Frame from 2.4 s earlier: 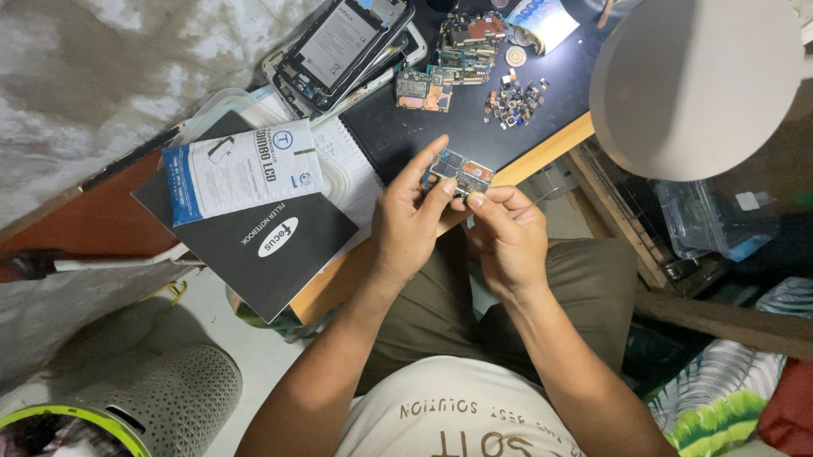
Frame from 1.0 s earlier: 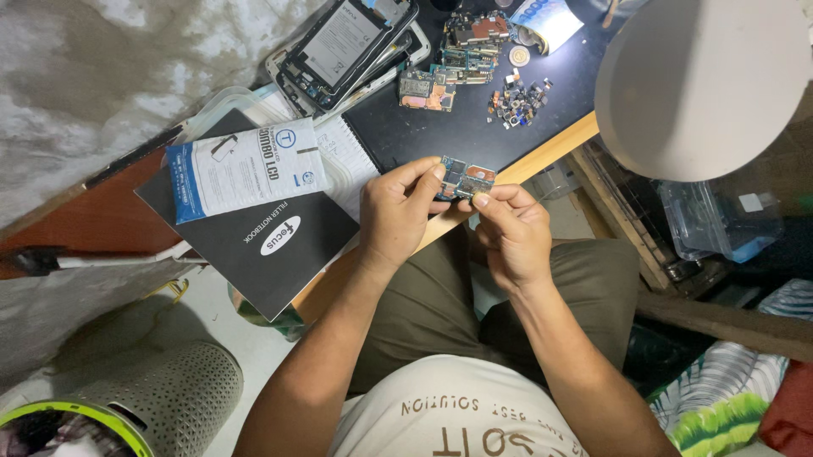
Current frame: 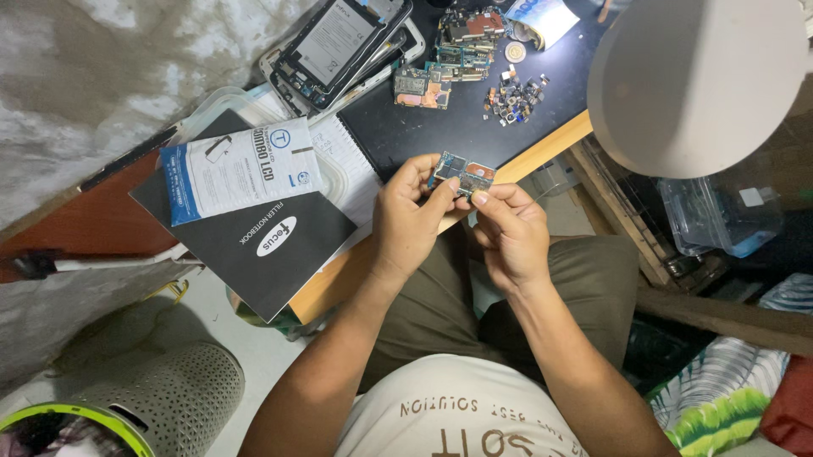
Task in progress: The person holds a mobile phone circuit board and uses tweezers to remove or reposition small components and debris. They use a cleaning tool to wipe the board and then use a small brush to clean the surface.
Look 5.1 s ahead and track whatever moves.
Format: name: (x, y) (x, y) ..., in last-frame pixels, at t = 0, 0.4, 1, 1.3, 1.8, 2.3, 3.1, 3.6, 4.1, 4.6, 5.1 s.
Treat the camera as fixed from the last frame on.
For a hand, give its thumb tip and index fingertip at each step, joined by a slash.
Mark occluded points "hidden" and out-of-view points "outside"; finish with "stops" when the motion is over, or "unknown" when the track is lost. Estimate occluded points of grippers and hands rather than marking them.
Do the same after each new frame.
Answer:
blue phone circuit board with metal shields: (462, 175) (461, 177) (444, 163) (432, 88) (428, 71) (430, 89) (431, 96) (428, 104) (409, 19) hidden hidden
phone circuit boards with copper patches: (422, 88) (422, 88) (422, 88) (422, 88) (422, 88) (422, 88) (425, 113) (424, 117) (409, 27) hidden hidden
left hand: (455, 182)/(450, 161) (455, 181)/(445, 151) (433, 193)/(429, 145) (421, 118)/(419, 62) (413, 101)/(416, 49) (414, 117)/(423, 67) (417, 120)/(429, 75) (422, 118)/(426, 93) (411, 32)/(390, 16) (443, 25)/outside (451, 69)/(422, 22)
right hand: (482, 195)/(482, 193) (481, 197)/(481, 197) (471, 181)/(467, 172) stops

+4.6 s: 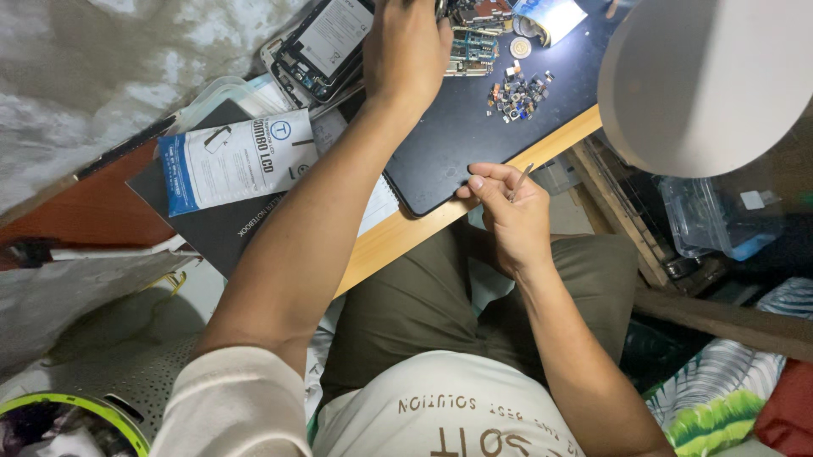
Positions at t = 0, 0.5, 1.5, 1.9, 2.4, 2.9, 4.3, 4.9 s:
white and blue LCD pouch: (238, 161) (238, 161) (274, 173) (297, 196) (319, 205) (296, 216) (222, 139) (222, 139)
metal tweezers: (521, 180) (521, 182) (404, 195) (391, 193) (392, 176) (496, 135) (540, 190) (530, 195)
left hand: (449, 20)/outside (457, 67)/(429, 17) (285, 198)/(286, 151) (311, 241)/(299, 162) (320, 229)/(320, 170) (321, 217)/(275, 170) (392, 169)/(392, 121) (432, 180)/(416, 138)
right hand: (476, 179)/(473, 169) (476, 180)/(473, 170) (385, 204)/(373, 183) (359, 207)/(354, 186) (362, 209)/(360, 203) (450, 145)/(459, 143) (549, 166)/(512, 189) (503, 192)/(501, 181)

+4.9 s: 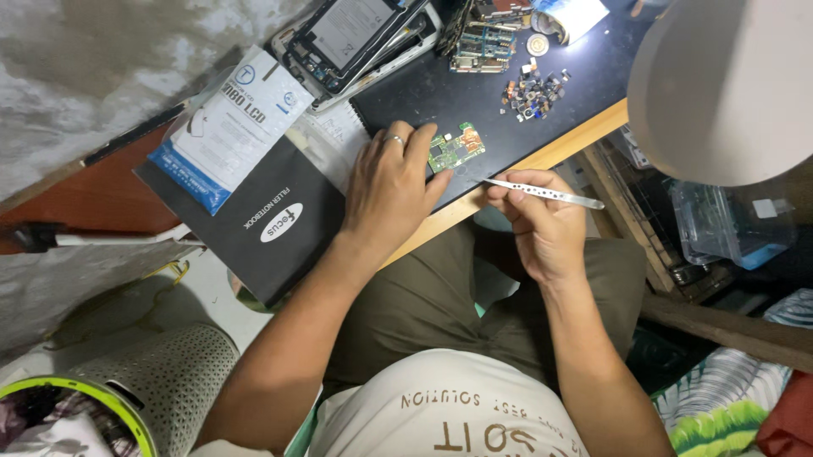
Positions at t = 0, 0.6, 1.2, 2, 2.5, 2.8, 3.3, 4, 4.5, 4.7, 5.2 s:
metal tweezers: (544, 193) (550, 189) (500, 216) (498, 229) (493, 233) (493, 233) (487, 232) (524, 227) (496, 235) (496, 235) (528, 217)
left hand: (445, 175)/(430, 131) (459, 174)/(439, 140) (458, 177)/(452, 171) (459, 183)/(463, 168) (460, 182)/(464, 168) (459, 180)/(465, 160) stops
right hand: (516, 189)/(515, 177) (516, 181)/(512, 174) (484, 198)/(489, 189) (478, 197)/(483, 187) (475, 196)/(478, 189) (476, 197)/(478, 190) (473, 201)/(474, 189) (500, 198)/(495, 183) (477, 201)/(479, 187) (478, 198)/(480, 186) (505, 189)/(503, 176)

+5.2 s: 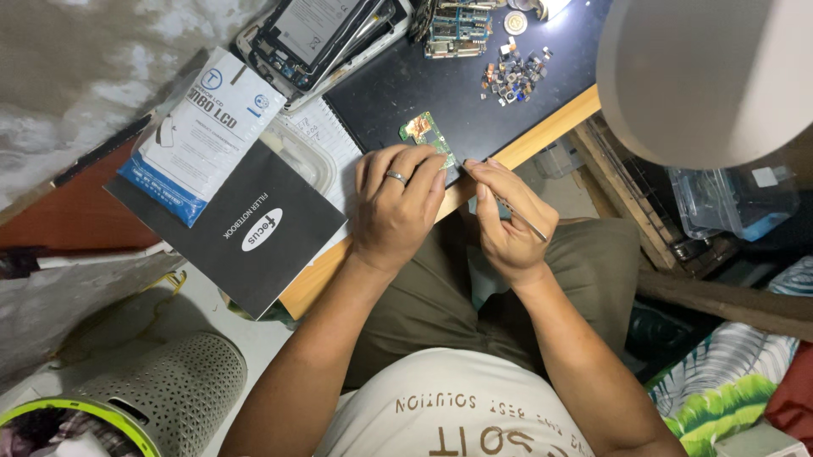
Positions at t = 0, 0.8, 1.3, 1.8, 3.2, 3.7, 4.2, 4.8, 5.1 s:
metal tweezers: (508, 208) (486, 213) (489, 216) stops
right hand: (483, 180)/(479, 167) (465, 186)/(466, 175) stops

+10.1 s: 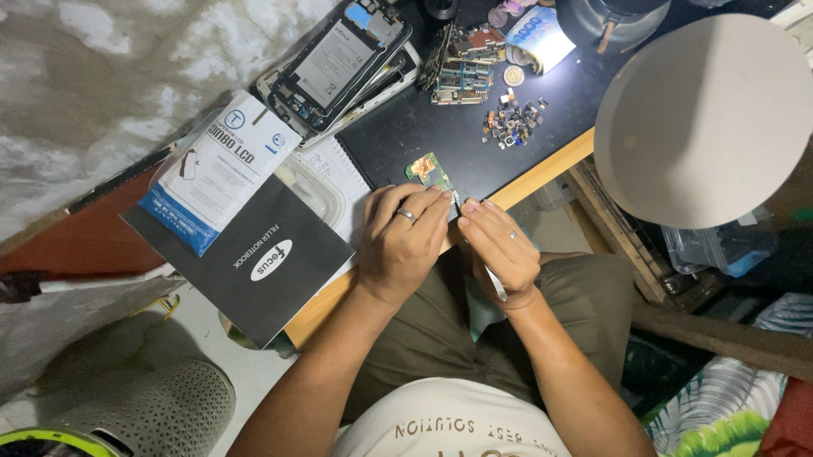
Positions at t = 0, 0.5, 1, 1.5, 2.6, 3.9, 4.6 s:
green phone circuit board: (432, 178) (431, 178) (431, 177) (430, 177) (438, 176) (451, 181) (451, 180)
metal tweezers: (484, 256) (489, 251) (483, 255) (484, 253) (534, 208) (483, 251) (480, 249)
right hand: (471, 223)/(465, 215) (471, 222)/(470, 213) (470, 222)/(467, 214) (472, 223)/(466, 215) (505, 199)/(503, 193) (460, 230)/(466, 222) (458, 229)/(461, 220)

